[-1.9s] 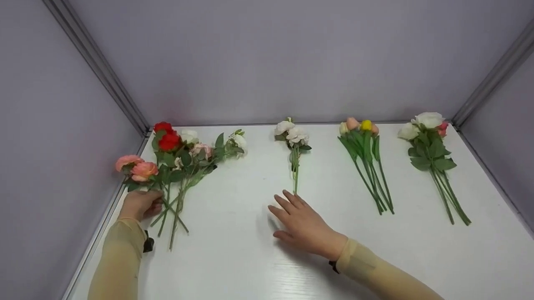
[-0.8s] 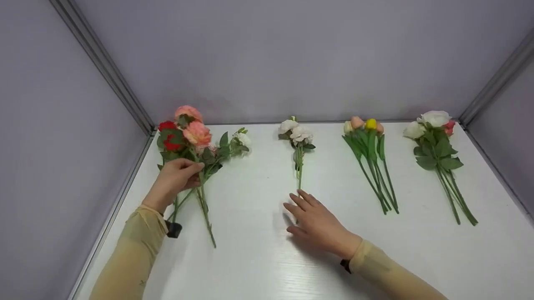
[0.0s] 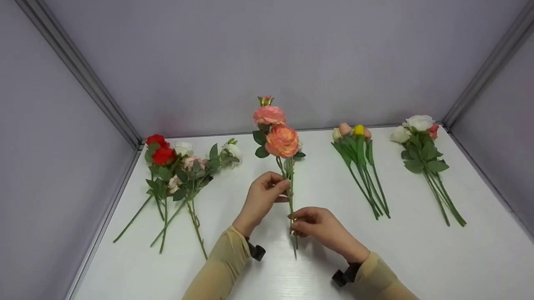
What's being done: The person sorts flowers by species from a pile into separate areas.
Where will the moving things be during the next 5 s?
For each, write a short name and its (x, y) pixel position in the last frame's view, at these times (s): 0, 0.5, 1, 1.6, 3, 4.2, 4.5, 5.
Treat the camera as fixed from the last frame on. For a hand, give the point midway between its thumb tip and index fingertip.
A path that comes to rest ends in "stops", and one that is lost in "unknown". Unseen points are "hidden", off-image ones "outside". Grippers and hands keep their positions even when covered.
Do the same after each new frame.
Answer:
coral peony stem: (284, 162) (285, 164) (289, 166) (277, 162) (274, 168) stops
pale pink peony stem: (187, 186) (187, 186) (187, 186) (187, 186) (187, 186) (186, 185) (185, 189) (243, 165)
left hand: (288, 180) (294, 187) (294, 190) (275, 176) (240, 182) (190, 199) (189, 186) (245, 168)
right hand: (292, 219) (292, 226) (293, 226) (299, 206) (301, 202) (255, 224) (262, 222) (277, 212)

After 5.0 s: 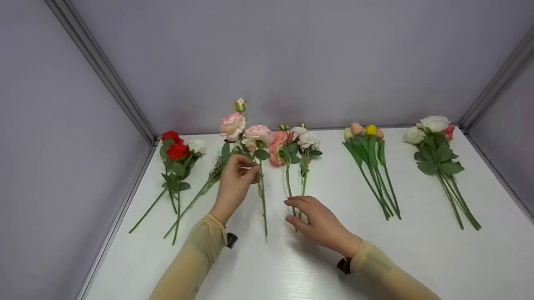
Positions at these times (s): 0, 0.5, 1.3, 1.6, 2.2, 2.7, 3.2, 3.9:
pale pink peony stem: (255, 160) (304, 158) (304, 160) (300, 152) (303, 152) (302, 153) (300, 161) (300, 162)
left hand: (256, 164) (302, 163) (310, 172) (304, 162) (303, 168) (297, 166) (268, 197) (256, 198)
right hand: (286, 208) (305, 209) (305, 210) (302, 216) (302, 218) (305, 205) (307, 206) (310, 199)

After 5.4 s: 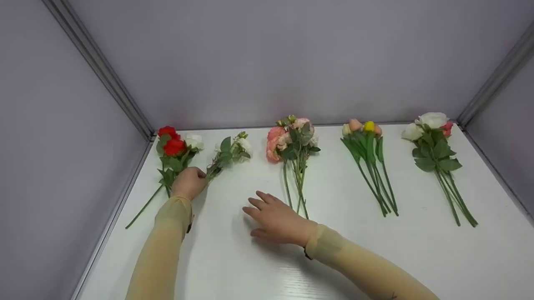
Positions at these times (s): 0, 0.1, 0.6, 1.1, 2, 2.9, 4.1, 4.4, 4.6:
white peony stem: (214, 168) (212, 165) (256, 145) (302, 151) (302, 158) (301, 156) (264, 161) (269, 164) (269, 164)
left hand: (207, 177) (206, 173) (258, 158) (306, 165) (307, 174) (305, 171) (265, 165) (271, 171) (270, 170)
right hand: (249, 219) (254, 217) (281, 206) (304, 211) (303, 216) (301, 221) (309, 208) stops

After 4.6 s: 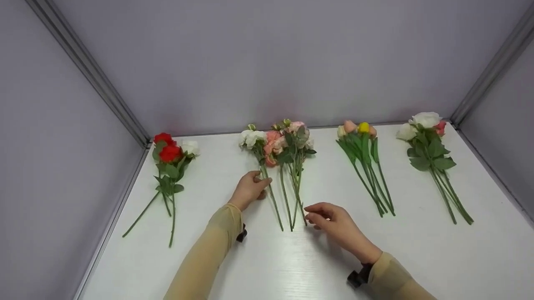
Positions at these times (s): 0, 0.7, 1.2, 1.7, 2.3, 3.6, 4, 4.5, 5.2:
large red rose: (172, 186) (172, 186) (170, 186) (176, 178) (250, 157) (298, 161) (297, 161) (339, 151) (418, 163)
left hand: (266, 174) (181, 193) (175, 198) (181, 189) (254, 169) (300, 178) (300, 178) (328, 196) (369, 242)
right hand: (307, 210) (259, 209) (223, 233) (240, 230) (278, 212) (297, 216) (299, 211) (347, 192) (436, 197)

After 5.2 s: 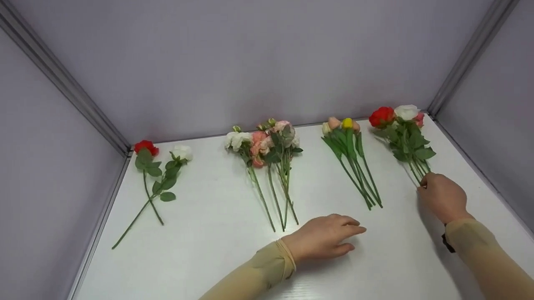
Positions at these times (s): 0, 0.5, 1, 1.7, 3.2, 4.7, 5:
white rose: (164, 185) (164, 185) (164, 185) (164, 185) (189, 166) (286, 162) (285, 164)
left hand: (359, 236) (356, 239) (355, 239) (293, 194) (187, 178) (289, 177) (287, 179)
right hand: (419, 187) (414, 187) (422, 188) (394, 173) (252, 219) (291, 219) (291, 218)

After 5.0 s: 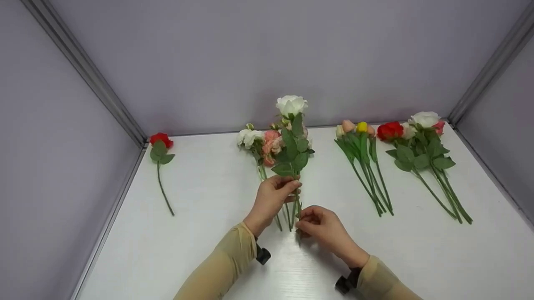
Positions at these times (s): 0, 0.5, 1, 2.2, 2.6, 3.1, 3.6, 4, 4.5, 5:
white rose: (295, 164) (295, 165) (375, 151) (424, 163) stops
small red rose: (159, 167) (159, 167) (159, 167) (159, 167) (159, 167) (159, 167) (161, 166) (181, 171) (195, 171) (249, 158)
left hand: (297, 179) (299, 179) (348, 219) (371, 250) (324, 207) (197, 173) (167, 182) (179, 187) (195, 182) (255, 168)
right hand: (298, 219) (302, 214) (389, 190) (447, 197) (410, 181) (273, 206) (233, 230) (244, 229) (251, 226) (279, 208)

